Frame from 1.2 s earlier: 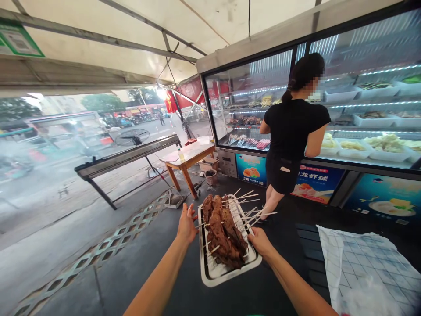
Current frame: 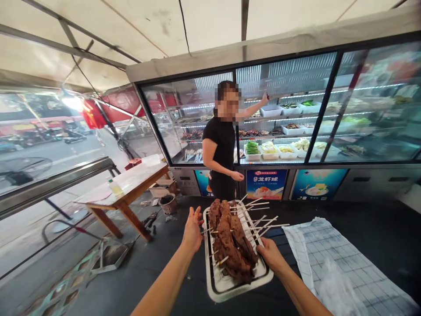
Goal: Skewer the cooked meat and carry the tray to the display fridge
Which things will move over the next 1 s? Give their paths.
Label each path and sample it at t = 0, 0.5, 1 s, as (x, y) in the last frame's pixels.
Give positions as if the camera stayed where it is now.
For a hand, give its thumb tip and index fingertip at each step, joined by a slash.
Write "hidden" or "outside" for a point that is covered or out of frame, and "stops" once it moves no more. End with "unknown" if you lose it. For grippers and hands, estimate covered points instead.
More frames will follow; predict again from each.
metal tray of skewered cooked meat: (234, 248) (276, 228) (282, 203)
left hand: (190, 207)/(201, 206) (237, 189)/(243, 191) (254, 170)/(258, 174)
right hand: (258, 249)/(253, 248) (299, 235)/(295, 235) (302, 208)/(301, 211)

